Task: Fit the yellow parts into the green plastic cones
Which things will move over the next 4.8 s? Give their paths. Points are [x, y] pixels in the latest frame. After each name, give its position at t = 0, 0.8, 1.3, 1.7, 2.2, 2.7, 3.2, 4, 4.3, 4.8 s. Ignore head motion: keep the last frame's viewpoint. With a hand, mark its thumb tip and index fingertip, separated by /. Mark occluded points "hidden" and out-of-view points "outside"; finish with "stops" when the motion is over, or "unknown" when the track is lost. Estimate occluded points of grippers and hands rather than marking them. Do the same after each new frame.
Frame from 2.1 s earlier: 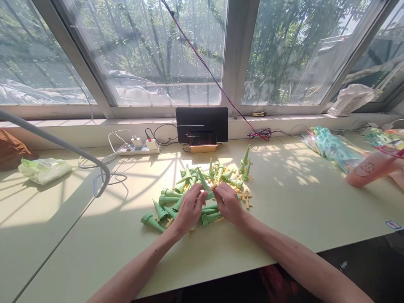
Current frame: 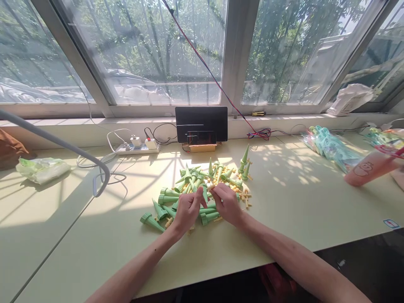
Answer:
green plastic cone: [205, 193] [204, 188] [204, 187] [204, 187] [205, 188] [208, 184] [206, 192] [208, 193] [206, 189] [204, 186]
left hand: [202, 188]/[209, 206] [207, 191]/[201, 208] [208, 193]/[200, 205] [208, 194]/[202, 201] [205, 192]/[203, 200] [208, 191]/[204, 197] [202, 185]/[209, 206] [205, 189]/[200, 211] [207, 189]/[201, 206] [208, 192]/[200, 204]

